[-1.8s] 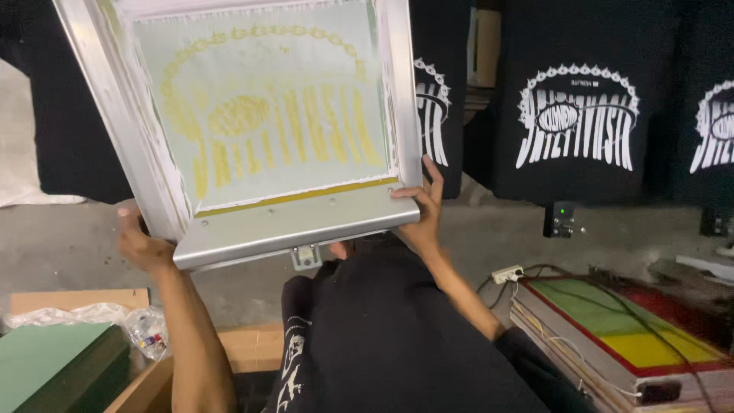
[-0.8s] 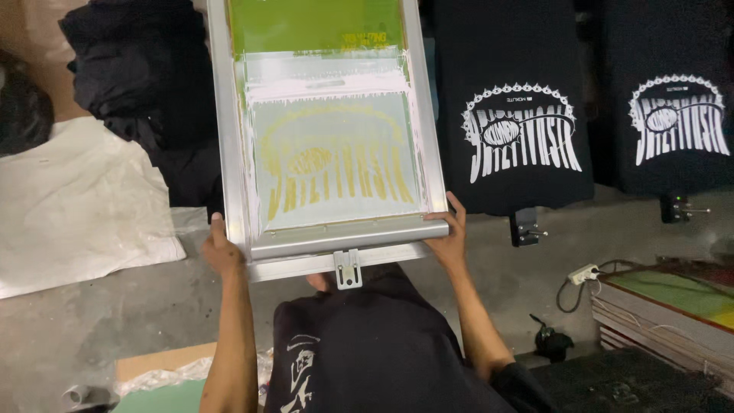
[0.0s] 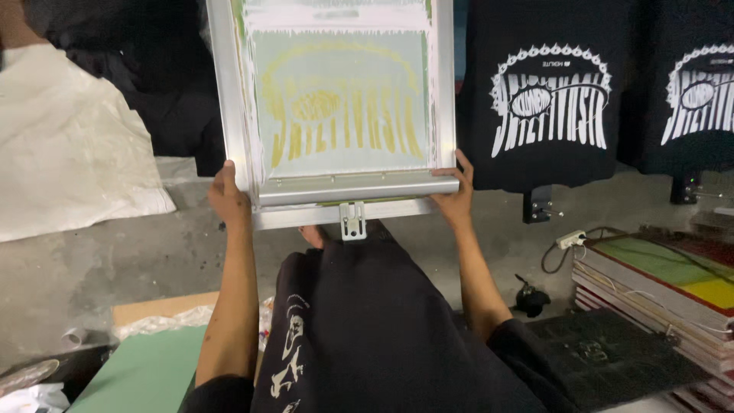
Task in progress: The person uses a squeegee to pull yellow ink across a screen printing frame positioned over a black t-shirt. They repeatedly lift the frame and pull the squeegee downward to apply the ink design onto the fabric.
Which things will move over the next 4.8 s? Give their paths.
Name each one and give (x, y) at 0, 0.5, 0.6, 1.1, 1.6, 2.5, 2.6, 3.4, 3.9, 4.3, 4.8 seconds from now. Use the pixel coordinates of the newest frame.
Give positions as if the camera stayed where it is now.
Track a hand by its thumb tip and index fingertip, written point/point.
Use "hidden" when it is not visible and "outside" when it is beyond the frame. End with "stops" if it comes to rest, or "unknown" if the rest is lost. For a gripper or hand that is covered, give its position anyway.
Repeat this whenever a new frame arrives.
metal squeegee with yellow blade: (358, 187) (362, 186) (361, 185) (360, 181) (353, 100) (353, 195) (357, 190) (348, 176) (344, 4) (348, 62) (355, 182)
left hand: (227, 165)/(233, 171) (237, 167)/(237, 170) (236, 165)/(236, 169) (288, 205)/(295, 176) (282, 120)/(278, 96) (289, 219)/(288, 195) (292, 218)/(287, 194) (299, 198)/(285, 180) (259, 21)/outside (282, 73)/(270, 59) (293, 206)/(282, 184)
right hand: (421, 190)/(436, 175) (423, 187)/(439, 174) (421, 188)/(438, 173) (428, 185)/(423, 166) (435, 115)/(413, 89) (422, 210)/(407, 183) (426, 201)/(411, 177) (401, 175)/(404, 157) (409, 16)/outside (417, 70)/(413, 53) (425, 190)/(413, 168)

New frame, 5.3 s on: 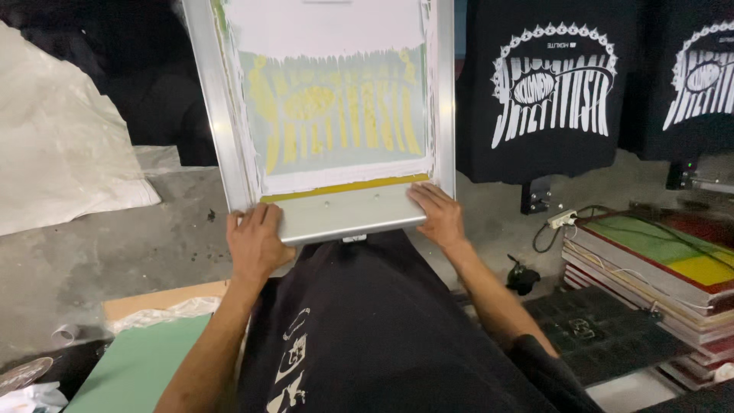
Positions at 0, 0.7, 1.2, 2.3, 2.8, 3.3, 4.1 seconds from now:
metal squeegee with yellow blade: (349, 211) (344, 63) (353, 165) (347, 197) (334, 52) (324, 13) (350, 176)
left hand: (292, 241)/(277, 216) (256, 84)/(250, 64) (291, 184)/(275, 166) (294, 227)/(278, 206) (255, 93)/(249, 61) (242, 48)/(232, 14) (288, 203)/(272, 175)
right hand: (413, 224)/(406, 193) (417, 74)/(414, 50) (415, 169)/(416, 145) (411, 191)/(403, 176) (412, 66)/(402, 30) (412, 28)/outside (416, 182)/(411, 157)

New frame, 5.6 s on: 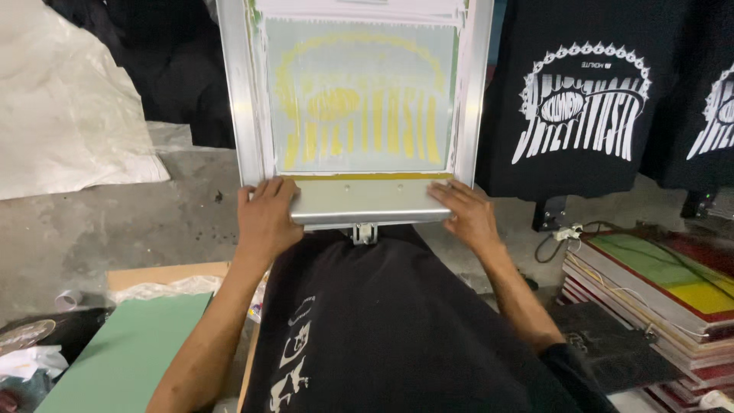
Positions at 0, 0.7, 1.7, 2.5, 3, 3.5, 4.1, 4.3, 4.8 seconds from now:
metal squeegee with yellow blade: (368, 200) (362, 212) (366, 135) (366, 201) (363, 203) (366, 177) (362, 127) (364, 48) (366, 189)
left hand: (293, 220)/(295, 197) (292, 237)/(287, 211) (308, 151)/(292, 138) (290, 223)/(295, 199) (304, 235)/(292, 205) (301, 202)/(288, 178) (303, 151)/(286, 127) (281, 76)/(274, 45) (293, 217)/(290, 187)
right hand: (444, 215)/(427, 191) (437, 230)/(421, 203) (436, 139)/(429, 119) (440, 219)/(426, 190) (436, 221)/(424, 192) (431, 185)/(425, 166) (430, 135)/(426, 110) (441, 69)/(434, 31) (442, 204)/(426, 179)

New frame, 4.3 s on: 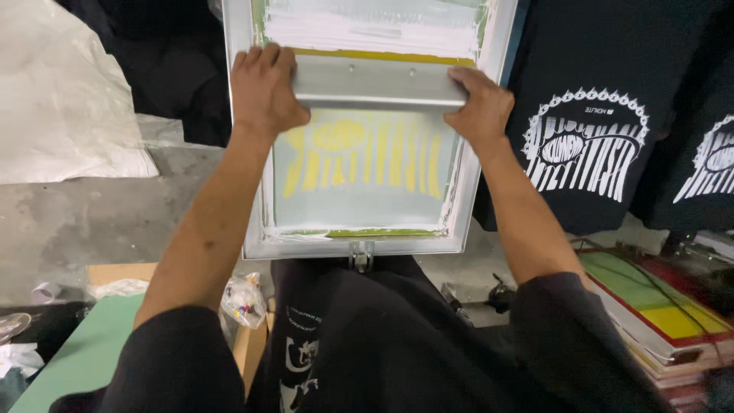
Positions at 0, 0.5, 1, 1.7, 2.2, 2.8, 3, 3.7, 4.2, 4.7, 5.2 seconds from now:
metal squeegee with yellow blade: (378, 83) (370, 224) (367, 226) (368, 165) (380, 123) (370, 205) (367, 243) (373, 117) (371, 208) (362, 246) (370, 252)
left hand: (289, 105)/(285, 75) (293, 249)/(292, 220) (296, 251)/(292, 226) (304, 177)/(292, 163) (282, 138)/(283, 106) (302, 223)/(290, 195) (309, 274)/(295, 248) (305, 140)/(289, 111) (294, 232)/(290, 203) (304, 284)/(296, 240) (263, 229)/(232, 218)
right hand: (455, 108)/(451, 71) (444, 242)/(430, 219) (438, 242)/(429, 216) (435, 171)/(434, 153) (458, 141)/(455, 112) (442, 220)/(435, 197) (435, 265)/(426, 233) (443, 130)/(442, 105) (448, 227)/(433, 205) (404, 276)/(418, 243) (463, 226)/(490, 204)

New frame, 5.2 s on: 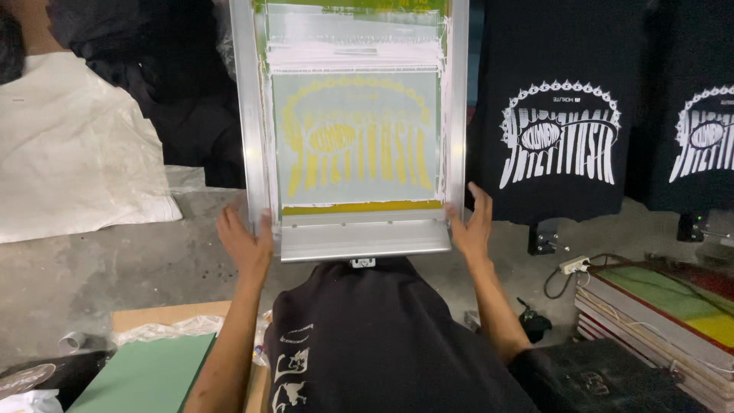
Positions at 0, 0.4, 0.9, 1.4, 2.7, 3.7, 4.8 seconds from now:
metal squeegee with yellow blade: (365, 233) (369, 213) (360, 48) (366, 93) (357, 176) (366, 200) (360, 216)
left hand: (266, 212)/(240, 206) (297, 237)/(304, 211) (293, 63)/(284, 39) (275, 99)/(284, 84) (301, 197)/(293, 173) (308, 217)/(296, 194) (308, 241)/(297, 216)
right hand: (449, 204)/(471, 183) (439, 225)/(423, 203) (440, 62)/(419, 36) (436, 116)/(439, 110) (415, 183)/(415, 164) (428, 206)/(424, 183) (419, 214)/(413, 199)

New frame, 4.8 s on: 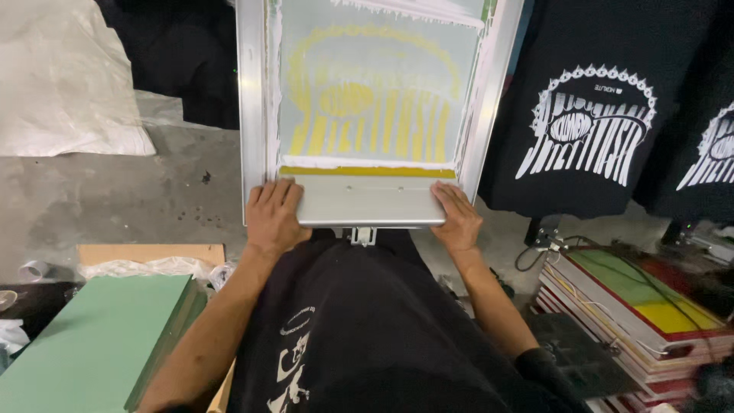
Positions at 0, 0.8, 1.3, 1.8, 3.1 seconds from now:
aluminium screen printing frame: (376, 48) (376, 48) (376, 48) (382, 28) outside
metal squeegee with yellow blade: (369, 198) (378, 178) (371, 216) (374, 214) (162, 178)
left hand: (308, 219)/(300, 192) (293, 197)/(299, 170) (324, 252)/(300, 189) (241, 160)/(245, 167) outside
right hand: (432, 204)/(430, 188) (454, 201)/(444, 177) (412, 250)/(436, 208) (492, 180)/(482, 183) (338, 95)/(349, 88)

